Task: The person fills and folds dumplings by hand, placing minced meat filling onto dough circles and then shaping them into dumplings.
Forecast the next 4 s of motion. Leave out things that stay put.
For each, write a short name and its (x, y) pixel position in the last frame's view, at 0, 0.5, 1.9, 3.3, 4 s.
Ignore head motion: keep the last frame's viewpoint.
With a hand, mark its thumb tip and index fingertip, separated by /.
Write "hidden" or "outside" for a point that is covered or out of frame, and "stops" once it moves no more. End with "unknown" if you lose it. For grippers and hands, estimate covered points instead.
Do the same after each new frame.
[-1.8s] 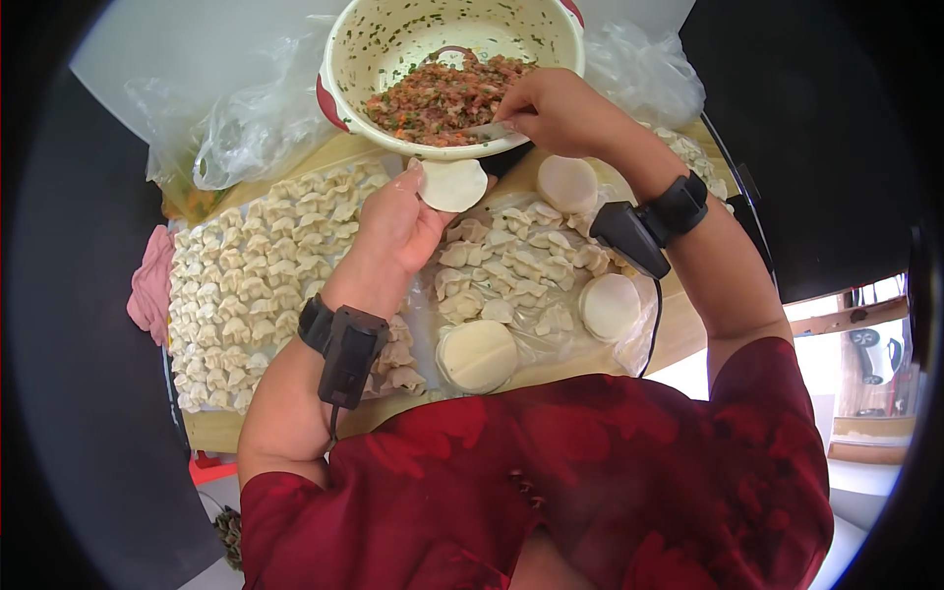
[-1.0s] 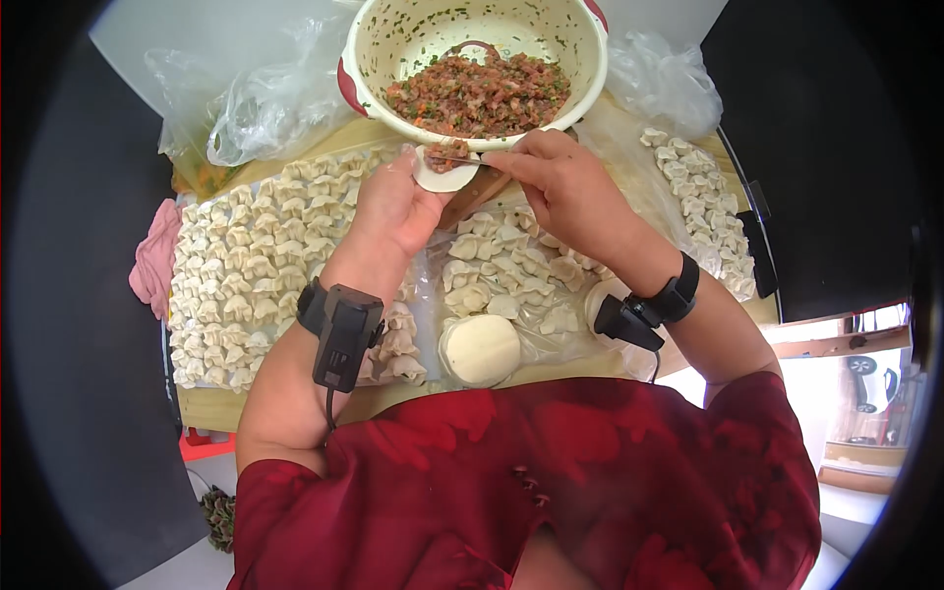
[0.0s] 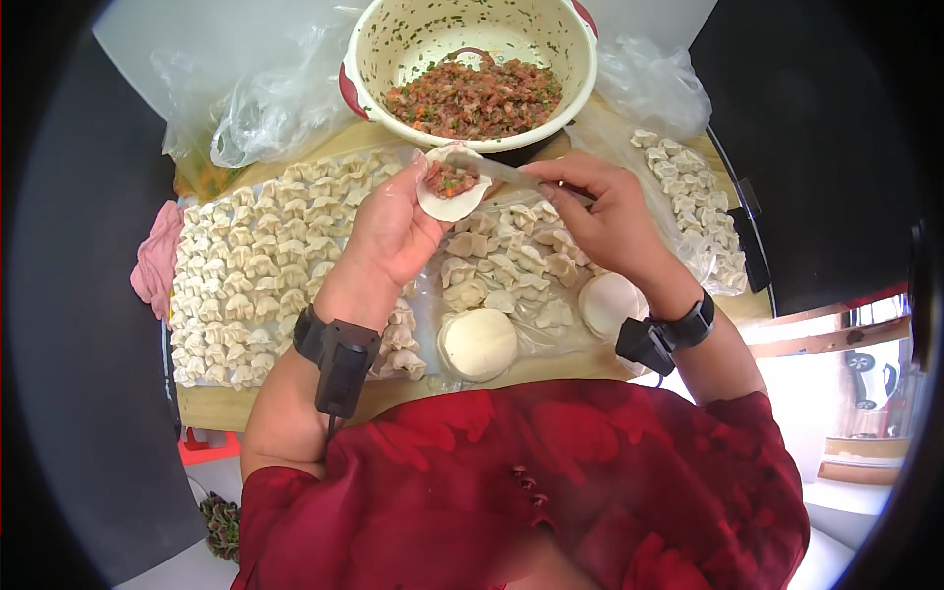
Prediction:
flat metal filling spatula: (509, 176) (547, 164) (520, 157) (648, 116) (627, 93)
round dumpling wrapper: (451, 184) (463, 199) (503, 207) hidden (623, 128)
left hand: (422, 156)/(451, 152) (429, 166)/(468, 165) (488, 202)/(491, 187) (519, 256)/(527, 232) (468, 346)/(486, 313)
right hand: (548, 194)/(532, 177) (540, 235)/(535, 203) (527, 208)/(529, 194) (650, 151)/(649, 145) (630, 118)/(629, 114)

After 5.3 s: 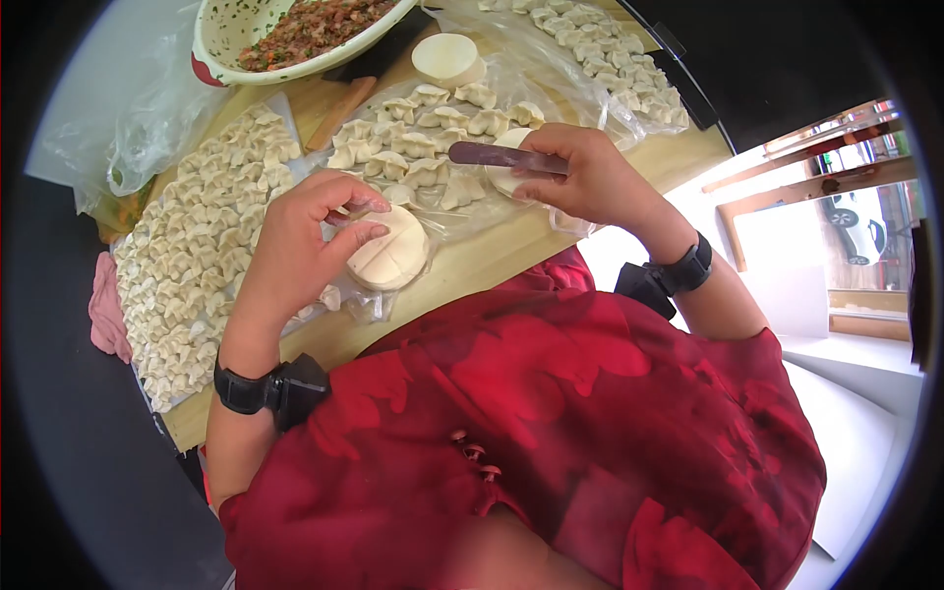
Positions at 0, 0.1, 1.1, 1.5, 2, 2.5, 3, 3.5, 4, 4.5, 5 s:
flat metal filling spatula: (509, 158) (507, 160) (547, 94) (558, 95) (565, 105) (558, 97) (580, 98) (609, 32) (351, 8) (339, 41) (345, 31)
round dumpling wrapper: (510, 153) (510, 153) (528, 148) (529, 145) (532, 148) (533, 151) (518, 124) (480, 120) (351, 126) (310, 125) (321, 111)
round dumpling wrapper: hidden hidden hidden hidden hidden hidden (546, 163) (561, 118) (508, 155) stops
left hand: (373, 233)/(376, 210) (376, 228)/(379, 206) (529, 135)/(521, 141) (531, 141)/(522, 135) (527, 144)/(527, 130) (539, 134)/(531, 128) (507, 97)/(509, 95) (504, 120)/(503, 108) (345, 102)/(362, 89) (286, 111)/(304, 103) (285, 100)/(304, 92)
right hand: (528, 190)/(528, 162) (527, 189)/(527, 162) (546, 141)/(543, 146) (549, 142)/(545, 144) (554, 148)/(551, 146) (558, 142)/(553, 138) (576, 142)/(570, 135) (609, 81)/(596, 71) (381, 14)/(369, 19) (374, 18)/(363, 19) (376, 11)/(368, 10)

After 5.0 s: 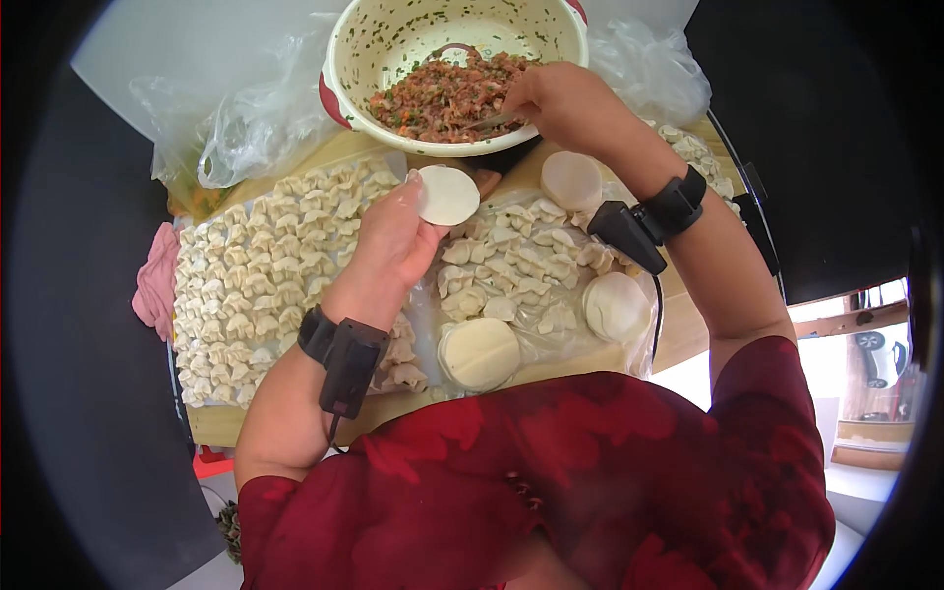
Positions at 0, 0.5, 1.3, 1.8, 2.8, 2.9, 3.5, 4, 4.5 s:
flat metal filling spatula: (490, 122) (482, 132) (475, 133) (471, 168) (479, 166) (483, 155) (502, 200) (517, 113) (522, 128)
round dumpling wrapper: (445, 195) (438, 176) (430, 178) (429, 182) (427, 184) (425, 181) (448, 189) (461, 185) (472, 181)
left hand: (419, 177)/(435, 172) (404, 155)/(427, 145) (395, 156)/(423, 149) (391, 167)/(420, 159) (387, 153)/(428, 149) (384, 151)/(424, 146) (404, 150)/(451, 148) (471, 178)/(490, 164) (465, 177)/(471, 161)
right hand: (525, 114)/(516, 108) (519, 134)/(504, 126) (517, 132)/(495, 124) (537, 184)/(500, 164) (541, 176)/(511, 162) (548, 172)/(521, 156) (504, 209)/(503, 185) (482, 170)/(494, 157) (502, 187)/(510, 177)

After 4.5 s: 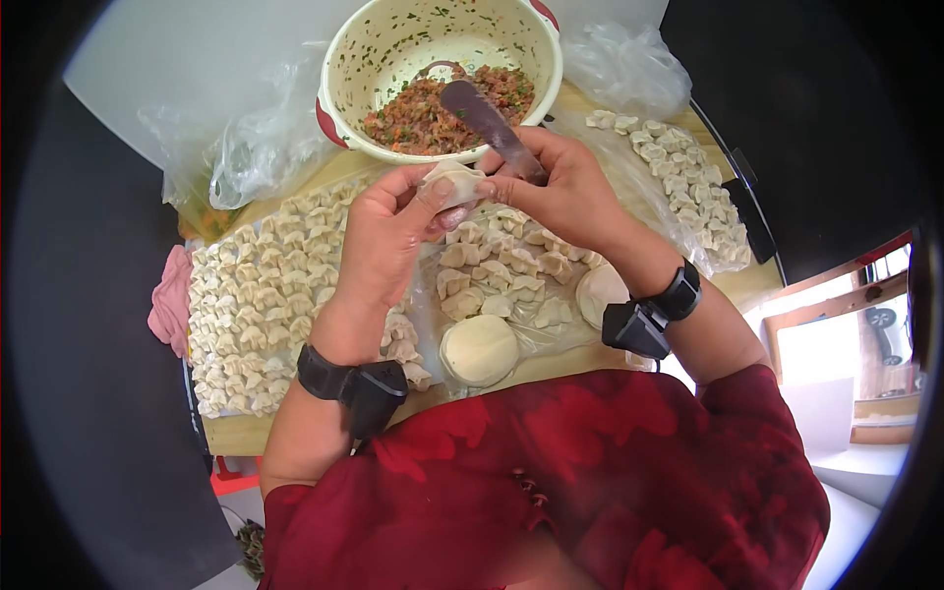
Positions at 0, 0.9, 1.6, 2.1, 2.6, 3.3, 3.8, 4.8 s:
flat metal filling spatula: (496, 133) (501, 106) (548, 191) (613, 105) (611, 108) (655, 201) (625, 215) (469, 132)
round dumpling wrapper: (456, 184) (483, 177) (559, 185) (621, 128) hidden hidden hidden hidden
round dumpling wrapper: (600, 295) (600, 295) (600, 295) (600, 295) (600, 295) (617, 298) (545, 236) (428, 204)
left hand: (448, 181)/(455, 167) (477, 165)/(470, 162) (534, 183)/(542, 168) (542, 270)/(558, 254) (569, 306)/(587, 293) (601, 313)/(613, 302) (530, 210)/(542, 209) (399, 190)/(416, 186)
right hand: (482, 187)/(490, 178) (499, 162)/(505, 156) (560, 189)/(556, 172) (619, 121)/(620, 121) (620, 129)/(620, 126) (651, 242)/(645, 231) (647, 243)/(635, 239) (493, 121)/(483, 118)

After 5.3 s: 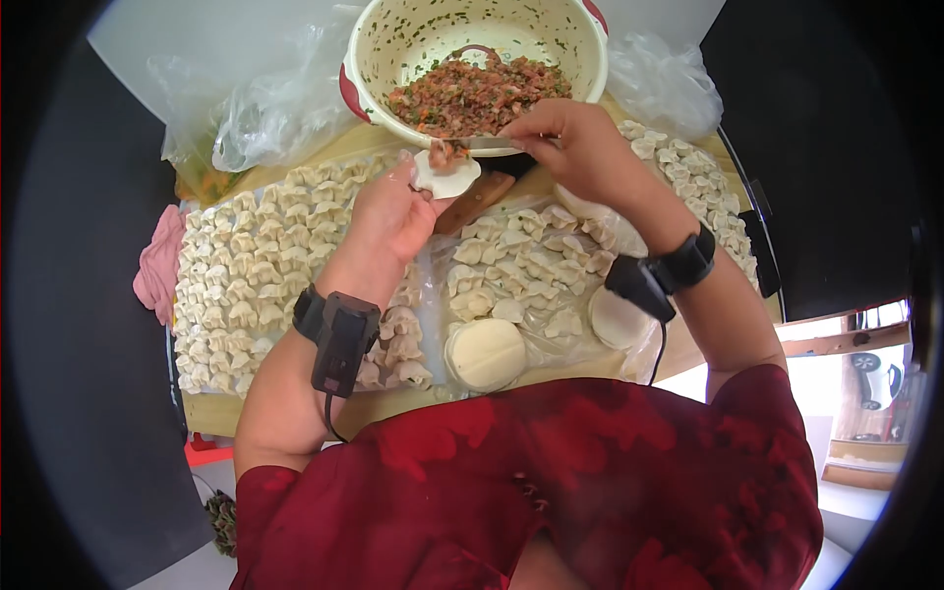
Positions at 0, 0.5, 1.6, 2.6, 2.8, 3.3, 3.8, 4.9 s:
flat metal filling spatula: (490, 143) (486, 160) (542, 226) (603, 182) (551, 214) (558, 222) (588, 171) (662, 144)
round dumpling wrapper: (445, 173) (434, 182) (463, 209) (516, 259) (532, 257) (536, 250) (558, 226) (664, 169)
left hand: (410, 156)/(433, 151) (397, 165)/(427, 157) (423, 187)/(461, 179) (512, 253)/(533, 232) (520, 252)/(536, 228) (522, 258)/(520, 231) (550, 221)/(545, 213) (606, 349)/(633, 331)
right hand: (528, 150)/(512, 135) (549, 189)/(516, 163) (588, 253)/(570, 231) (571, 236)/(567, 236) (553, 265)/(558, 255) (564, 258)/(566, 248) (588, 220)/(590, 219) (668, 165)/(666, 158)

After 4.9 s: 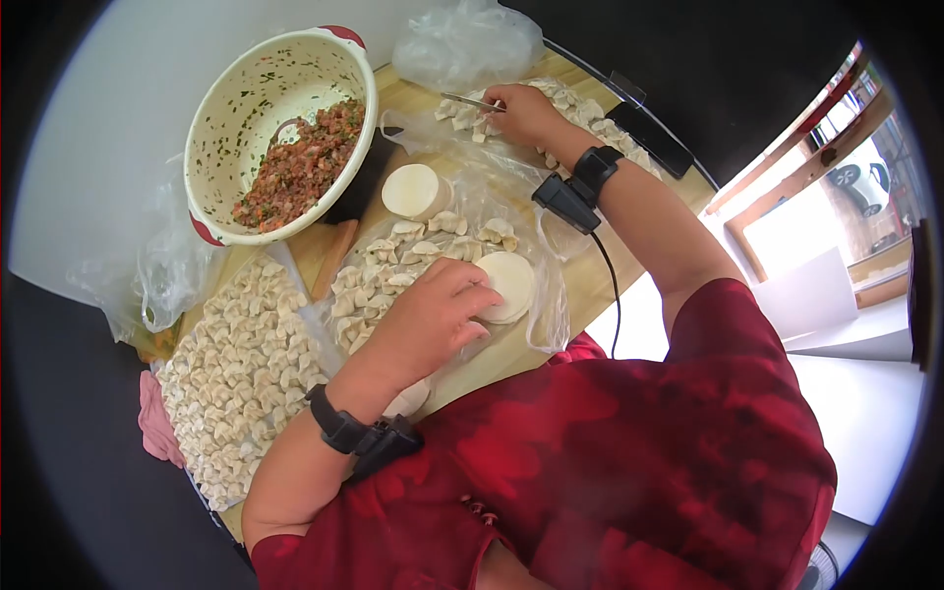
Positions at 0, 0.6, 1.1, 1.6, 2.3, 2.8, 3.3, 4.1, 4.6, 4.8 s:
flat metal filling spatula: (475, 102) (492, 80) (440, 116) (407, 202) (454, 219) (517, 227) (353, 187) (305, 181) (323, 178) (321, 184)
round dumpling wrapper: (504, 286) (504, 284) (431, 272) (407, 276) (441, 286) (387, 262) (278, 291) (292, 276) (303, 255) (303, 251)
round dumpling wrapper: hidden hidden hidden hidden (452, 284) (495, 276) stops
left hand: (481, 332)/(496, 303) (487, 317)/(490, 308) (407, 250)/(417, 249) (392, 255)/(402, 247) (413, 266)/(423, 261) (352, 255)/(365, 244) (256, 281)/(266, 269) (276, 264)/(283, 259) (285, 255)/(299, 245) (283, 254)/(299, 240)
right hand: (491, 117)/(488, 111) (500, 101)/(503, 96) (465, 139)/(468, 138) (404, 259)/(425, 256) (446, 274)/(461, 262) (521, 268)/(527, 258) (392, 171)/(391, 166) (332, 153)/(323, 159) (337, 161)/(330, 161) (334, 167)/(327, 166)

